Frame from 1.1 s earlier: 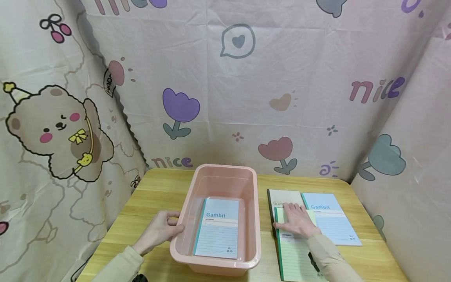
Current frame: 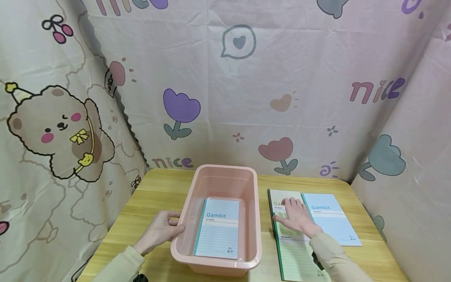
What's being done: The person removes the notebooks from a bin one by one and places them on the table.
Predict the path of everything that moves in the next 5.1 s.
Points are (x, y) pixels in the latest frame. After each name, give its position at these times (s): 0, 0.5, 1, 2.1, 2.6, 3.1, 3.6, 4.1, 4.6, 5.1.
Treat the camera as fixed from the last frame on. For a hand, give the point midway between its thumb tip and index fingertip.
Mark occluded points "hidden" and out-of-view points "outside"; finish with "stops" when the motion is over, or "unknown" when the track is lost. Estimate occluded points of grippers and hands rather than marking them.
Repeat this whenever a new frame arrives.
right hand: (275, 214) (274, 209) (272, 197) (223, 185) (207, 183) (204, 190) (203, 200) (203, 211) stops

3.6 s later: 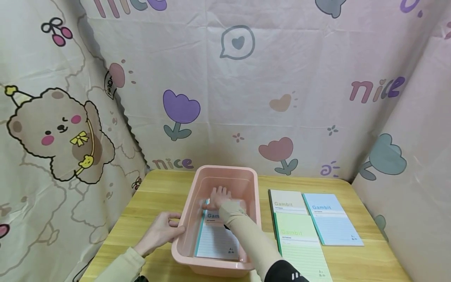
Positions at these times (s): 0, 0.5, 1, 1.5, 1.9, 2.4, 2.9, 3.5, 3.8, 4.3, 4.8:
light blue notebook: (219, 229) (219, 229) (218, 229) (219, 228) (219, 226) (221, 222) (224, 218) (225, 208) (226, 198) (239, 181) (292, 191)
right hand: (203, 201) (203, 211) (204, 211) (204, 211) (203, 211) (203, 205) (204, 201) (203, 187) (202, 177) (215, 156) (267, 169)

